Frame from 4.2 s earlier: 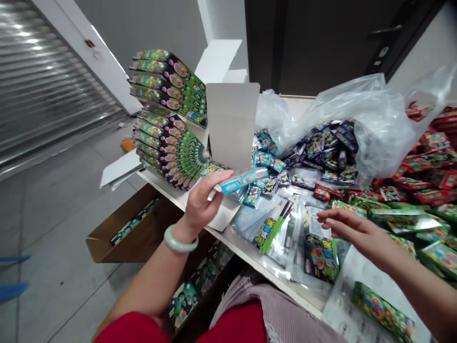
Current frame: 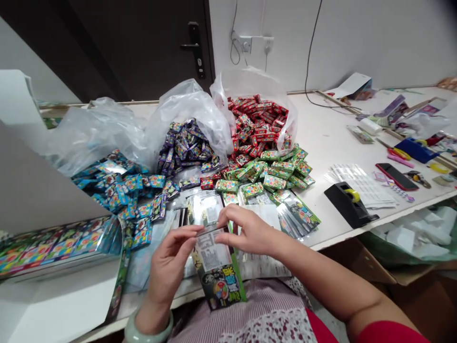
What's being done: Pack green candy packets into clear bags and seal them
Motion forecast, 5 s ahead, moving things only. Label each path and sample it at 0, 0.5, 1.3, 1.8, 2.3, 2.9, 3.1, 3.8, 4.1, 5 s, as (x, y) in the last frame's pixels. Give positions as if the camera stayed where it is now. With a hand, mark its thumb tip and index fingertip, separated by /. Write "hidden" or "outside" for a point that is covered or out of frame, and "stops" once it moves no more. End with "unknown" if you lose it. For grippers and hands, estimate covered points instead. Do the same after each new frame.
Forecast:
black and green candy pouch: (218, 267) (178, 285) (211, 260) (216, 257) (187, 274) (182, 275) (199, 263) (194, 227) (196, 233) (167, 250)
green candy packet: hidden hidden hidden hidden hidden hidden hidden (283, 164) (262, 188) (199, 216)
left hand: (194, 238)/(194, 237) (190, 239)/(195, 242) (195, 239)/(199, 236) (196, 237)/(199, 234) (207, 237)/(207, 236) (208, 236)/(203, 235) (209, 235)/(205, 227) (166, 220)/(157, 221) (180, 226)/(172, 217) (200, 220)/(193, 219)
right hand: (215, 237)/(219, 234) (210, 235)/(214, 236) (248, 207)/(242, 203) (260, 214)/(263, 215) (209, 231)/(216, 233) (205, 229)/(213, 230) (204, 231)/(207, 230) (284, 166)/(288, 162) (264, 181)/(260, 178) (208, 235)/(209, 204)

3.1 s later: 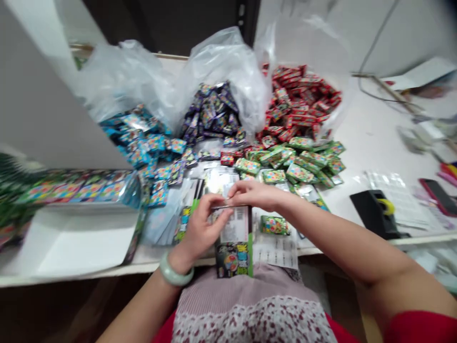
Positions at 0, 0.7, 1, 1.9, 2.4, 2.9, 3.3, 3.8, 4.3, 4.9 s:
black and green candy pouch: (234, 241) (217, 199) (222, 206) (198, 218) (198, 218) (214, 218) (210, 214) (210, 219) (214, 208) (209, 193)
green candy packet: hidden (318, 154) (293, 174) (222, 188) (234, 202) (253, 195) (248, 194) (248, 217) hidden hidden
left hand: (231, 210)/(228, 201) (187, 185)/(178, 183) (201, 194)/(193, 183) (223, 193)/(215, 190) (233, 204)/(222, 203) (205, 236)/(219, 200) (214, 231)/(214, 191) (213, 238)/(215, 198) (216, 229)/(212, 190) (205, 211)/(201, 182)
right hand: (226, 205)/(230, 204) (319, 156)/(324, 153) (299, 167)/(292, 163) (229, 210)/(235, 178) (227, 221)/(226, 189) (252, 210)/(253, 179) (248, 209)/(240, 188) (254, 230)/(235, 212) (239, 224)/(233, 186) (285, 122)/(297, 107)

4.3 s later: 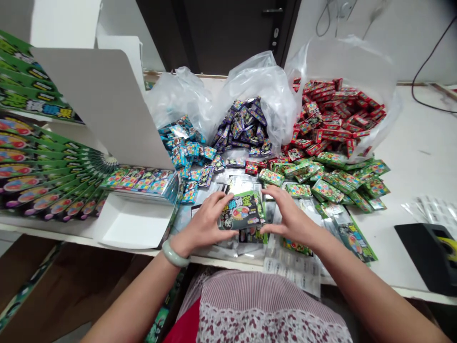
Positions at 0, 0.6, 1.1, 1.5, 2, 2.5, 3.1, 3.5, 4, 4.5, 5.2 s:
black and green candy pouch: (239, 212) (236, 197) (233, 196) (234, 197) (241, 203) (242, 202) (236, 208) (241, 210) (232, 201) (209, 195) (202, 200)
red candy packet: hidden (323, 130) (308, 137) (307, 159) (293, 185) (277, 200) (273, 205) (273, 204) hidden hidden hidden
left hand: (237, 232)/(237, 195) (228, 213)/(228, 186) (225, 210)/(223, 184) (228, 213)/(225, 184) (235, 220)/(234, 189) (239, 225)/(237, 188) (239, 230)/(236, 191) (243, 233)/(242, 194) (240, 226)/(234, 190) (222, 223)/(213, 186) (214, 219)/(205, 188)
right hand: (259, 231)/(257, 194) (316, 135)/(331, 120) (311, 146)/(309, 135) (320, 157)/(315, 155) (291, 190)/(294, 172) (283, 220)/(273, 186) (278, 223)/(262, 191) (277, 222)/(262, 193) (259, 213)/(251, 193) (233, 135)/(233, 125) (261, 167)/(256, 169)

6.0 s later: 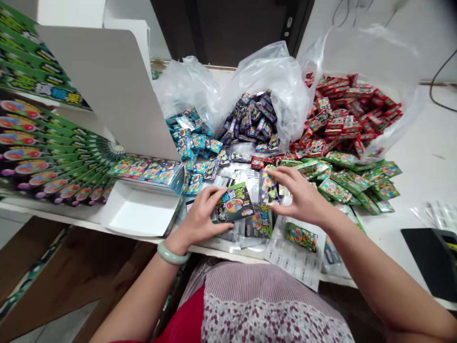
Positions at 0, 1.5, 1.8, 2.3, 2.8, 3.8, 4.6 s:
black and green candy pouch: (231, 204) (206, 204) (203, 203) (217, 201) (223, 202) (232, 211) (231, 208)
blue candy packet: hidden (202, 148) (233, 158) (255, 190) (253, 191) (259, 208) (257, 202)
left hand: (231, 224)/(229, 189) (212, 227)/(198, 189) (208, 222)/(197, 188) (220, 218)/(214, 185) (226, 221)/(221, 187) (231, 233)/(232, 195) (232, 232)/(232, 194)
right hand: (270, 203)/(264, 174) (206, 152)/(207, 146) (233, 158)/(232, 161) (258, 180)/(257, 166) (249, 201)/(254, 182) (265, 216)/(249, 197) (259, 219)/(248, 194)

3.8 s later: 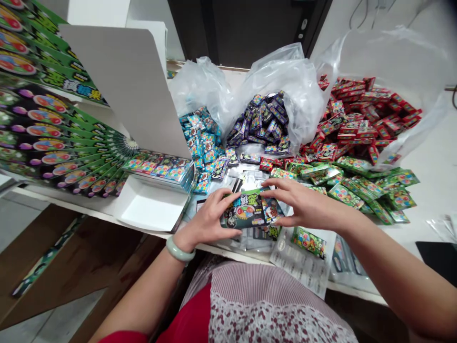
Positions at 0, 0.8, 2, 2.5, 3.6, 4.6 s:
black and green candy pouch: (241, 210) (241, 207) (256, 239) (256, 242) (252, 244) (261, 237)
left hand: (240, 231)/(243, 194) (241, 230)/(242, 192) (245, 227)/(244, 206) (245, 229)/(245, 208) (245, 220)/(246, 223) (248, 212)/(250, 210)
right hand: (276, 217)/(260, 197) (270, 220)/(260, 194) (274, 224)/(271, 206) (274, 215)/(265, 208) (264, 224)/(264, 226) (315, 211)/(312, 209)

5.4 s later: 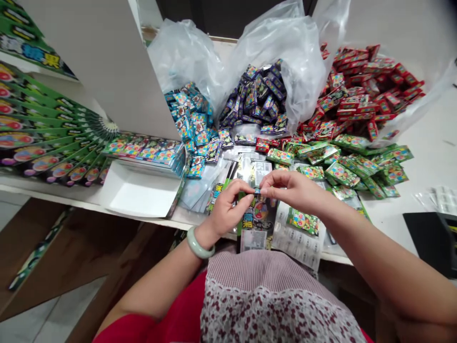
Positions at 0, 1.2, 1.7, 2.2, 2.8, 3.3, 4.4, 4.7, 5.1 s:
black and green candy pouch: (257, 219) (136, 149) hidden hidden hidden hidden hidden hidden hidden
black and green candy pouch: (260, 176) (260, 176) (260, 194) (256, 189) (252, 182) (239, 181) (252, 196) (258, 211) (260, 226)
left hand: (251, 196)/(254, 196) (129, 158)/(141, 145) (246, 205)/(241, 178) (246, 191)/(239, 172) (237, 188)/(244, 172) (223, 178)/(220, 164) (242, 174)/(243, 168) (248, 188)/(249, 180) (251, 205)/(248, 181)
right hand: (258, 193)/(264, 195) (250, 200)/(248, 202) (256, 187)/(253, 160) (255, 158)/(258, 158) (261, 180)/(254, 184) (254, 189)/(253, 161) (257, 212)/(258, 210) (267, 203)/(273, 182) (281, 202)/(277, 191)

